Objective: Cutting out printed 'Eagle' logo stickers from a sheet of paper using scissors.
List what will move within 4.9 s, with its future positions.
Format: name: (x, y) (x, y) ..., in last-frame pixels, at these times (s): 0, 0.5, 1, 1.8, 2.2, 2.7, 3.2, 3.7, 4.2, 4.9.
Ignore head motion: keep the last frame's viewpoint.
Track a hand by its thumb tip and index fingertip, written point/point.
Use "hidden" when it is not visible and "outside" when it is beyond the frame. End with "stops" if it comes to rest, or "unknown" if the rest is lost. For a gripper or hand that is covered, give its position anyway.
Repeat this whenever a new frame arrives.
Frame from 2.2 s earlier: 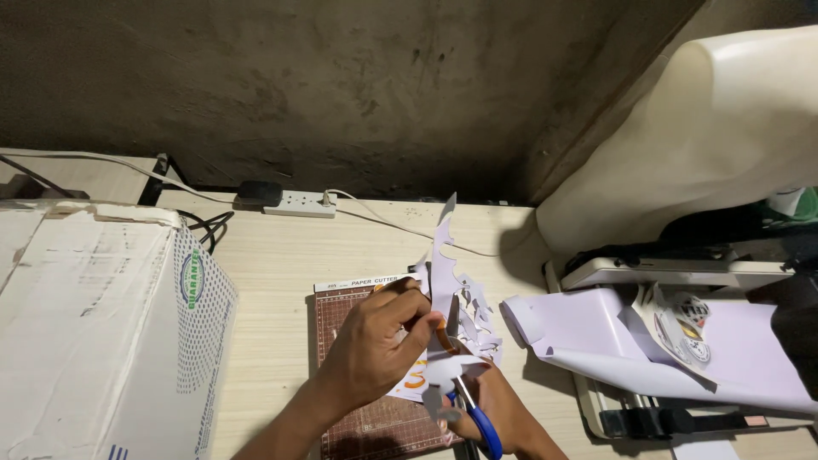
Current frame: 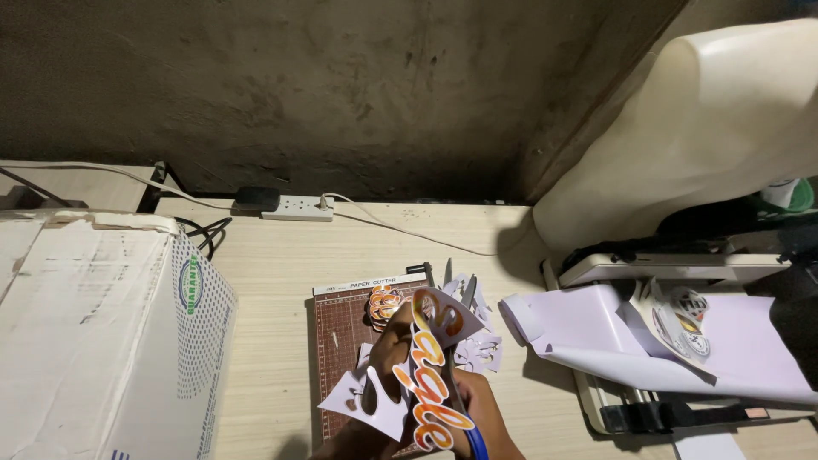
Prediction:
blue-handled scissors: (460, 402) (462, 391) (472, 396) (462, 407) (471, 409) (481, 408) (479, 409) (468, 390) (482, 365) (468, 303)
orange 'Eagle' logo sticker paper: hidden (416, 377) (417, 360) (436, 360) (437, 370) (434, 377) (434, 375) (424, 375) (431, 341) (413, 361)
right hand: (419, 403)/(420, 393) (442, 426)/(447, 421) (477, 446)/(476, 431) (444, 438)/(441, 411) (460, 436)/(463, 387) (475, 439)/(483, 400) (467, 439)/(479, 397) (450, 431)/(449, 413) (469, 396)/(486, 407) (440, 325)/(446, 325)

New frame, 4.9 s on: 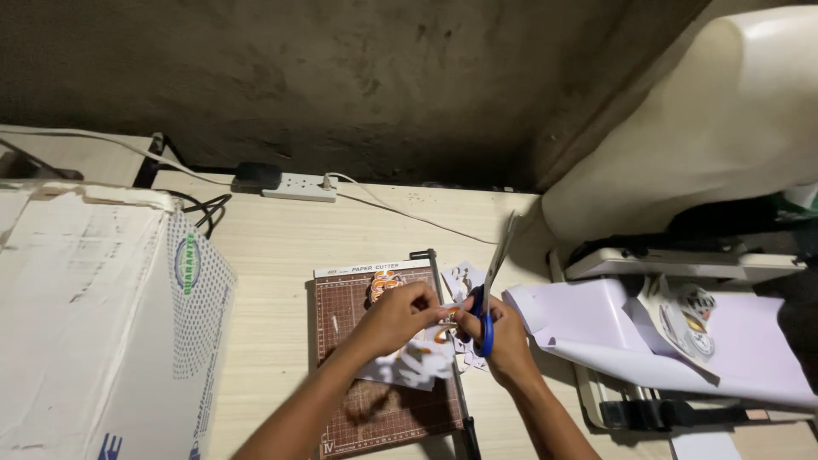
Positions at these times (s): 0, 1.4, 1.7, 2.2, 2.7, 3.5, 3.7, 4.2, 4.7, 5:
blue-handled scissors: (487, 294) (467, 355) (451, 385) (456, 382) (456, 383) (462, 381) (464, 382) (481, 391) (494, 391) (474, 377)
orange 'Eagle' logo sticker paper: (426, 348) (394, 353) (428, 334) (434, 337) (435, 339) (435, 339) (435, 339) (435, 342) (442, 340) (441, 323)
left hand: (450, 316)/(434, 317) (418, 328)/(426, 331) (427, 327)/(431, 320) (441, 332)/(444, 330) (443, 334)/(443, 335) (440, 333)/(441, 340) (438, 334)/(440, 335) (442, 339)/(441, 340) (446, 344)/(426, 355) (451, 342)/(458, 322)
right hand: (456, 314)/(462, 314) (441, 366)/(443, 358) (436, 395)/(427, 372) (429, 412)/(426, 389) (428, 414)/(425, 395) (445, 417)/(448, 411) (454, 422)/(454, 415) (469, 431)/(476, 425) (496, 442)/(511, 433) (452, 415)/(464, 409)

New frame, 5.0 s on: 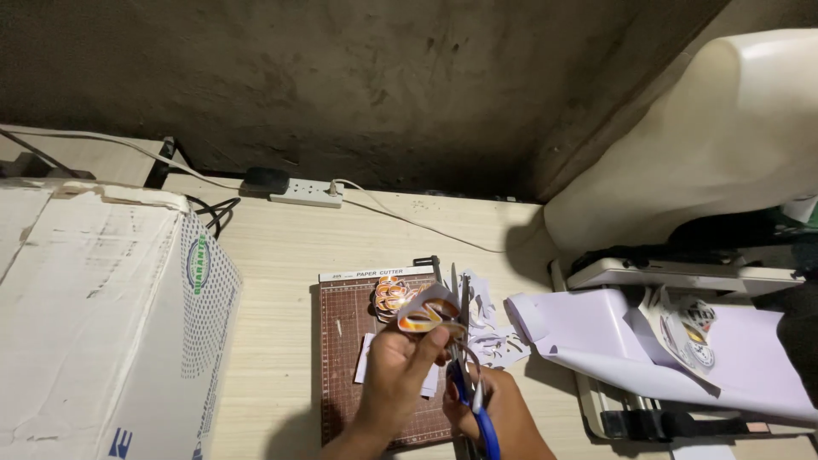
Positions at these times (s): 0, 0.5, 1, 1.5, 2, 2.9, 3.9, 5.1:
blue-handled scissors: (465, 371) (460, 375) (458, 384) (460, 382) (462, 380) (472, 379) (483, 379) (460, 373)
orange 'Eagle' logo sticker paper: (432, 317) (428, 312) (425, 329) (417, 347) (417, 352) (419, 363) (413, 363) (399, 342)
left hand: (441, 334)/(448, 316) (427, 318)/(433, 319) (406, 303)/(410, 315) (413, 304)/(408, 329) (416, 303)/(423, 325) (430, 314)/(433, 341) (432, 319)/(433, 343) (432, 328)/(436, 317)
right hand: (444, 408)/(456, 402) (446, 416)/(455, 416) (445, 421)/(443, 411) (447, 428)/(453, 425) (460, 428)/(463, 429) (468, 429)/(476, 421) (484, 432)/(510, 426) (440, 407)/(439, 396)

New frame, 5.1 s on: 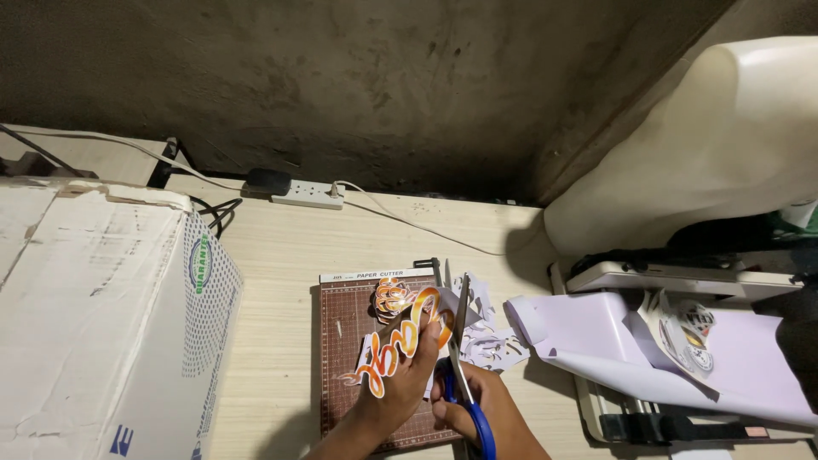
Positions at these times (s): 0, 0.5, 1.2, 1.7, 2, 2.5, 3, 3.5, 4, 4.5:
blue-handled scissors: (460, 374) (460, 369) (476, 375) (480, 378) (479, 376) (484, 380) (491, 385) (490, 385) (474, 387) (473, 387)
orange 'Eagle' logo sticker paper: (400, 342) (395, 345) (397, 341) (401, 317) (407, 316) (411, 313) (423, 317) (426, 319) (436, 322) (439, 324)
left hand: (434, 329)/(438, 319) (432, 346)/(436, 334) (395, 374)/(404, 357) (422, 334)/(436, 315) (425, 339)/(436, 314) (431, 328)/(429, 318) (440, 327)/(429, 331) (442, 330)/(436, 335) (438, 317)/(426, 336) (443, 320)/(436, 332)
right hand: (440, 408)/(439, 397) (451, 412)/(459, 408) (474, 417)/(482, 417) (480, 424)/(496, 422) (476, 429)/(491, 427) (492, 439)/(509, 431) (501, 444)/(521, 440) (499, 446)/(526, 439) (476, 446)/(491, 438) (475, 445)/(490, 438)

